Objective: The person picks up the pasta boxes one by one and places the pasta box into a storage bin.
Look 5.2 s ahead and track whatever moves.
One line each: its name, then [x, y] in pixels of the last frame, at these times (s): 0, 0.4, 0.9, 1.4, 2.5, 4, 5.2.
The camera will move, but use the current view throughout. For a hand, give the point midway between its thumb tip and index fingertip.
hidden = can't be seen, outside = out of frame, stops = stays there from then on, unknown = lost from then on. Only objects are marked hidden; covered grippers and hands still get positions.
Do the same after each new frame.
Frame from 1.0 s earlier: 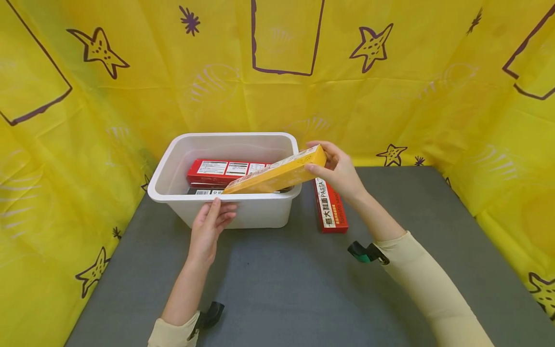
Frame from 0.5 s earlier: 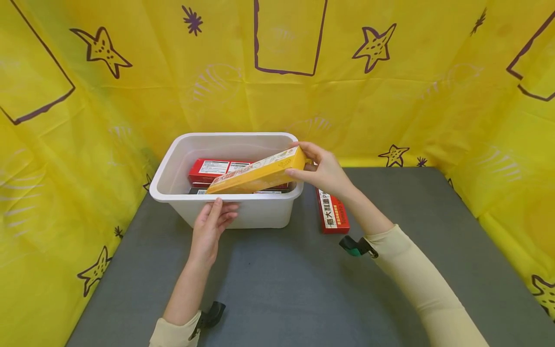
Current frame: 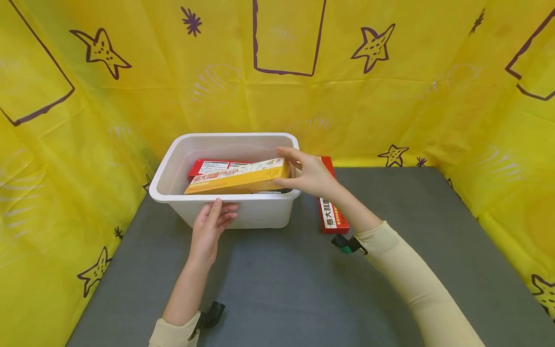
red pasta box: [330, 200] [330, 200] [330, 200] [330, 200] [329, 190] [334, 183] [350, 177]
right hand: [272, 165] [286, 161] [314, 167] [331, 179] [331, 212] [341, 203] [370, 185]

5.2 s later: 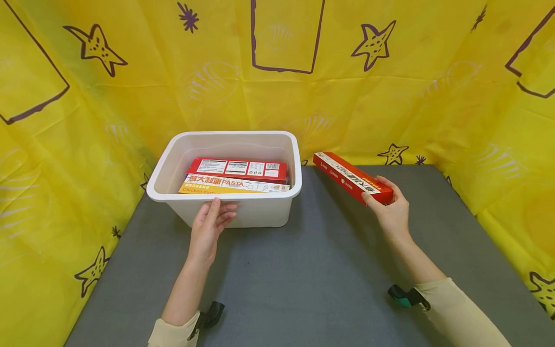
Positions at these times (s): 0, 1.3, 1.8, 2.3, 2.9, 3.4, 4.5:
red pasta box: [349, 177] [338, 151] [303, 162] [282, 173] [268, 168] [249, 168] [236, 173]
right hand: [370, 184] [387, 157] [348, 158] [317, 161] [300, 151] [280, 153] [287, 158]

